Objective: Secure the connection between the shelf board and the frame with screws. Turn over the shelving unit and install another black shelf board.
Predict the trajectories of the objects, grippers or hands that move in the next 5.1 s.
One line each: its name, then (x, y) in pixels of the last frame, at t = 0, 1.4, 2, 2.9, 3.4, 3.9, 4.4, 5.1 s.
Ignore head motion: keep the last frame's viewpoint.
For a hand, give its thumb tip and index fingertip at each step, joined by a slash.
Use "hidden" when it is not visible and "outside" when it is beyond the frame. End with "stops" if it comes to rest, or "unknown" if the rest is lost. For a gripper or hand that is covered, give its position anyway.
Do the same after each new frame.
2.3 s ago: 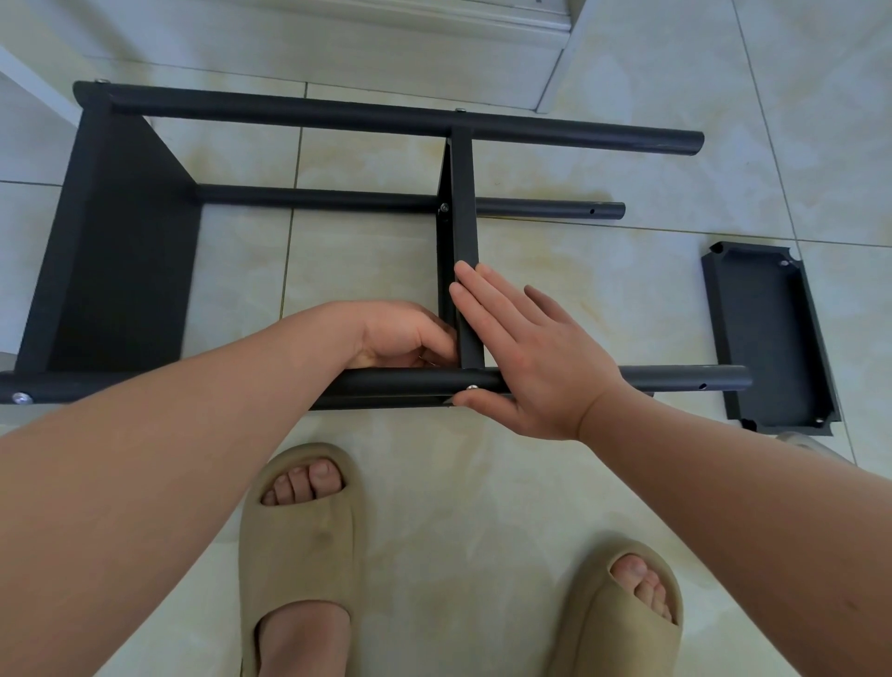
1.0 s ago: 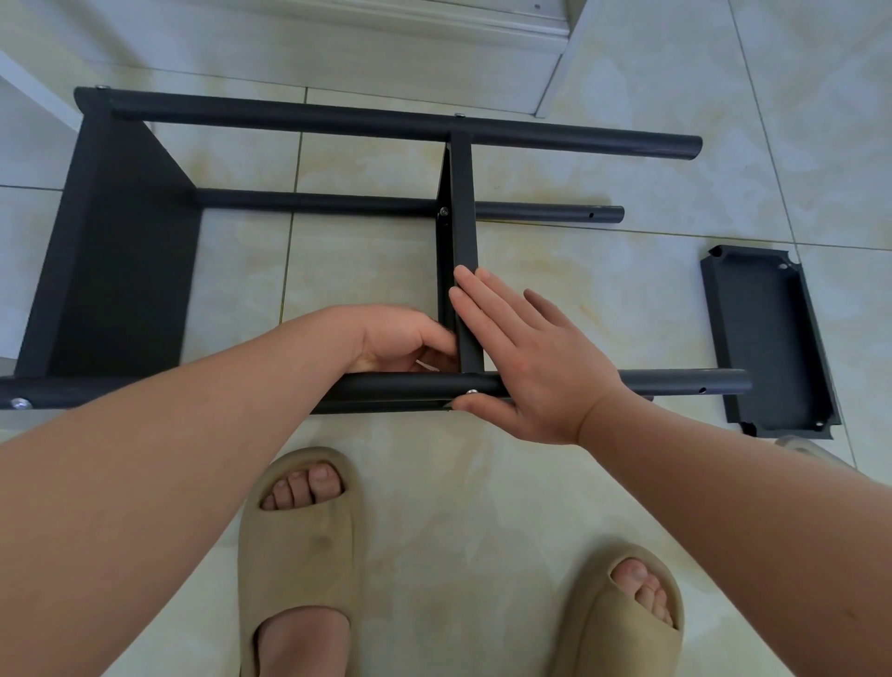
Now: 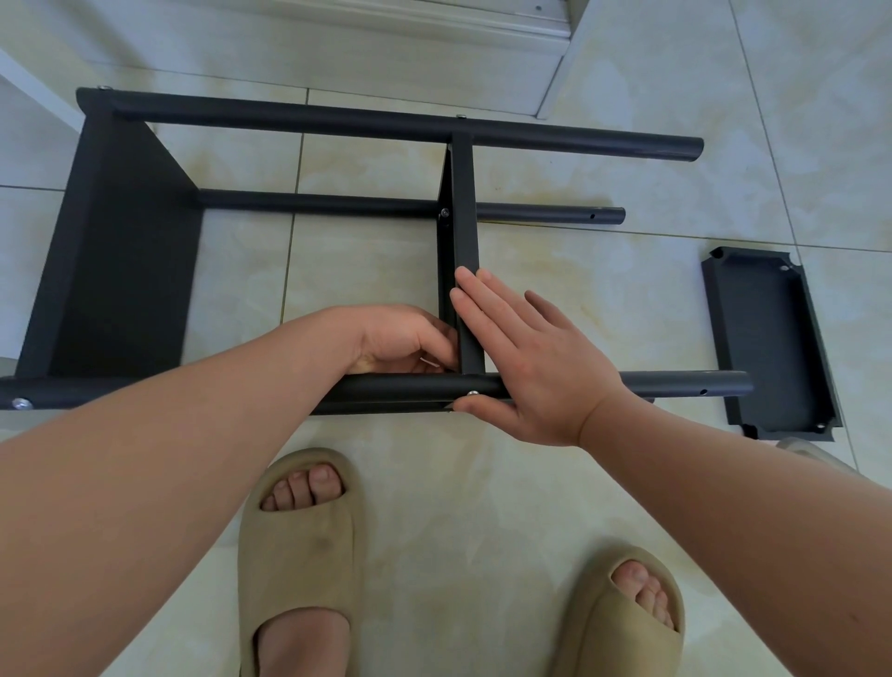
black metal shelving unit: (457, 254) (469, 289) (474, 238) outside outside (461, 3) (377, 8) (457, 50)
left hand: (455, 372)/(471, 376) (502, 208)/(513, 154) (508, 107)/(540, 67) unknown
right hand: (452, 395)/(461, 289) (578, 394)/(577, 344) (600, 389)/(601, 386) unknown

